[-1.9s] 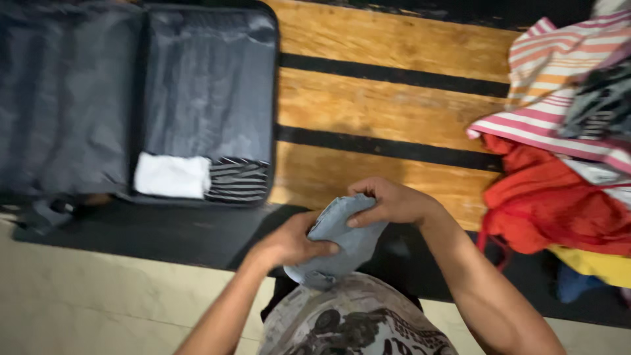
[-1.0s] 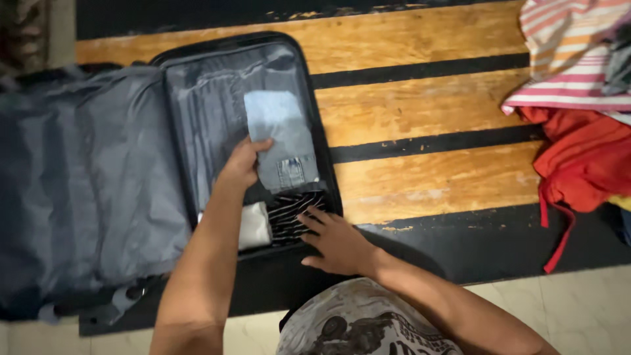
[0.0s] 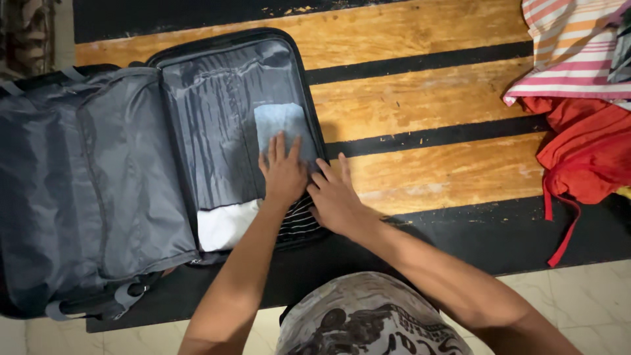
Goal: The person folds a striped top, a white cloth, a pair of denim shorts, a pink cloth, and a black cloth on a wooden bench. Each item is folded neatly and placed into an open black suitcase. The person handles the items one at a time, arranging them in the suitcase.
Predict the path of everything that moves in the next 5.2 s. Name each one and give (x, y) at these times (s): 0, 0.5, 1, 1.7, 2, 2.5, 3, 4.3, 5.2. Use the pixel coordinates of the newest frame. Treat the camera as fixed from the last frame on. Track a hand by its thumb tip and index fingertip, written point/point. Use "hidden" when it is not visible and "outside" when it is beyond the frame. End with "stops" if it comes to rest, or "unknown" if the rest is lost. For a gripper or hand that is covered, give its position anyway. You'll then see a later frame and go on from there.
folded light blue denim shorts: (285, 146) (282, 143) (239, 145) stops
pink cloth: hidden hidden hidden outside outside outside outside (413, 201) (399, 192)
left hand: (302, 164)/(296, 136) (301, 163)/(291, 137) (391, 179)/(394, 159) (440, 220)/(443, 194) (520, 162)/(525, 143) outside outside (376, 208)/(380, 189) (365, 236)/(371, 221)
right hand: (313, 210)/(314, 190) (325, 210)/(325, 188) (443, 208)/(448, 187) (565, 224)/(583, 208) (558, 229)/(562, 218) outside outside (456, 199)/(453, 182) (451, 239)/(448, 226)

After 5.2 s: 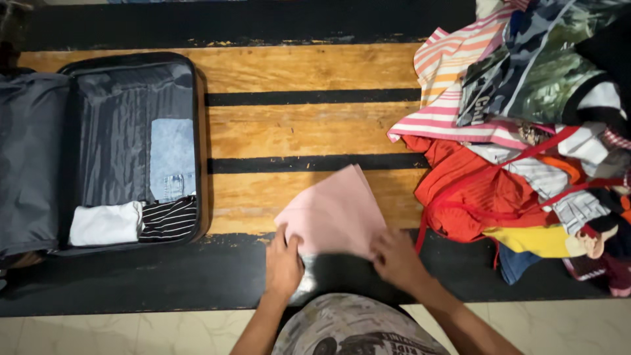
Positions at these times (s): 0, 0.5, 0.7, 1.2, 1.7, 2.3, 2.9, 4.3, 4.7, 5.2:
pink cloth: (333, 215) (341, 223) (344, 226) (339, 230) (340, 224) (333, 214) (334, 218) (330, 214) (332, 215) (343, 210)
left hand: (295, 254)/(300, 240) (293, 227)/(282, 212) (291, 231)/(288, 221) (287, 229)/(283, 218) (284, 216)/(277, 206) (314, 229)/(320, 214) (337, 249)/(339, 243) (298, 219)/(280, 210) (299, 225)/(277, 206) (333, 215)/(311, 188)
right hand: (375, 261)/(373, 248) (362, 182)/(361, 173) (362, 182)/(362, 176) (371, 185)/(368, 175) (365, 180)/(365, 169) (371, 258)/(366, 247) (380, 263)/(375, 251) (325, 241)/(323, 215) (322, 241)/(314, 207) (354, 224)/(343, 218)

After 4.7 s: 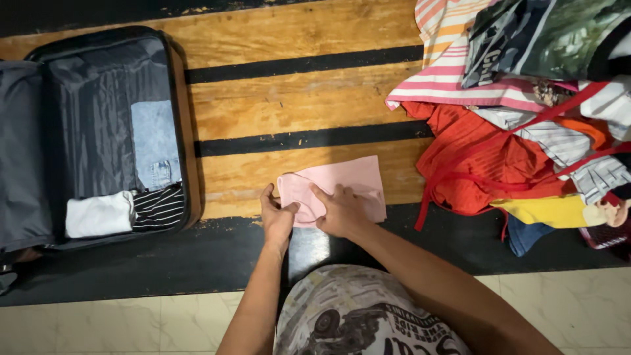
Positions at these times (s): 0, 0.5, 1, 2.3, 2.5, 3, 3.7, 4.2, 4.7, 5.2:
pink cloth: (331, 192) (343, 187) (346, 187) (351, 196) (353, 195) (353, 196) (350, 194) (354, 174) (345, 204) (294, 235)
left hand: (297, 205)/(272, 187) (331, 195)/(305, 168) (324, 207)/(319, 180) (330, 221)/(330, 199) (337, 223)/(332, 206) (336, 209)/(337, 195) (320, 228)/(338, 205) (335, 162)/(331, 156) (322, 203)/(311, 191) (278, 240)/(283, 225)
right hand: (322, 221)/(311, 186) (355, 200)/(343, 195) (335, 207)/(341, 194) (370, 242)/(363, 209) (370, 240)/(365, 208) (376, 238)/(366, 209) (375, 224)/(371, 200) (371, 174)/(385, 168) (355, 196)/(363, 192) (303, 223)/(308, 207)

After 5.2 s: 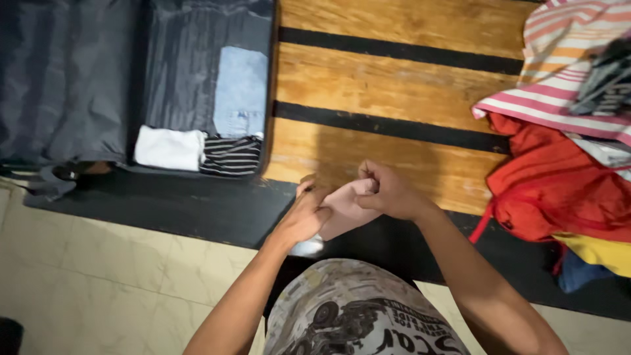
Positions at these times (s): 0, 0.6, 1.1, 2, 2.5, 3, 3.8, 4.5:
pink cloth: (345, 209) (202, 173) (216, 137) (228, 127) (221, 179) (278, 178) (269, 174) (272, 175)
left hand: (328, 211)/(334, 198) (191, 159)/(199, 148) (209, 120)/(223, 116) (220, 116)/(227, 115) (215, 168)/(233, 163) (279, 166)/(288, 163) (266, 179)/(279, 151) (257, 183)/(273, 154)
right hand: (358, 200)/(366, 185) (261, 170)/(267, 162) (275, 186)/(268, 148) (274, 184)/(271, 148) (277, 184)/(273, 149) (348, 153)/(346, 138) (302, 174)/(298, 159) (307, 177)/(300, 162)

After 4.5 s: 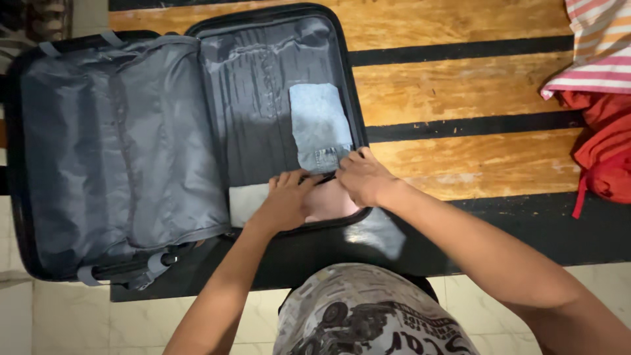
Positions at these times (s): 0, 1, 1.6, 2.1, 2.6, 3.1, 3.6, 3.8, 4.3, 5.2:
pink cloth: (328, 201) (240, 189) stops
black cloth: hidden outside outside outside (491, 164) (416, 162) (399, 168) (396, 171) (403, 175) (397, 176)
left hand: (308, 209)/(319, 179) (621, 324)/(621, 308) outside outside (420, 228)/(416, 211) (369, 209)/(372, 199) (357, 204)/(358, 196) (368, 187)/(359, 173) (365, 186)/(362, 176) (368, 234)/(367, 219)
right hand: (355, 195)/(346, 182) outside outside outside (488, 138)/(524, 104) (419, 219)/(416, 204) (424, 227)/(428, 207) (417, 226)/(427, 203) (420, 228)/(424, 212) (422, 241)/(418, 222)

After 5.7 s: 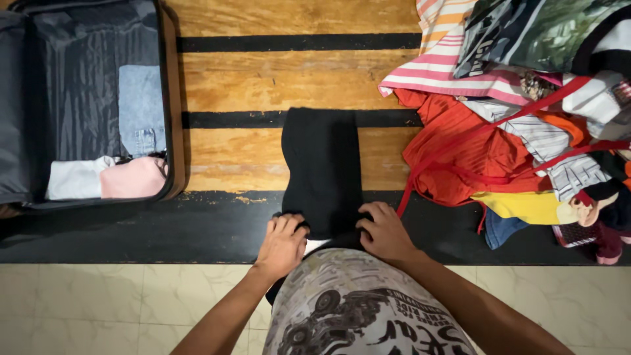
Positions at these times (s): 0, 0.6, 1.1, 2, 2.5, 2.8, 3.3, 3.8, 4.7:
black cloth: (321, 174) (319, 167) (322, 166) (318, 186) (318, 193) (321, 197) (320, 204) (332, 200) (205, 167)
left hand: (303, 242)/(307, 231) (294, 183)/(291, 173) (290, 158)/(284, 144) (294, 214)/(299, 199) (292, 231)/(298, 206) (296, 227)/(302, 212) (291, 195)/(282, 178) (312, 199)/(281, 168) (174, 179)/(163, 154)
right hand: (364, 233)/(359, 225) (355, 185)/(362, 166) (353, 165)/(362, 150) (361, 203)/(352, 193) (355, 219)/(347, 200) (354, 213)/(349, 200) (349, 197)/(359, 175) (361, 194)/(371, 178) (229, 147)/(235, 115)

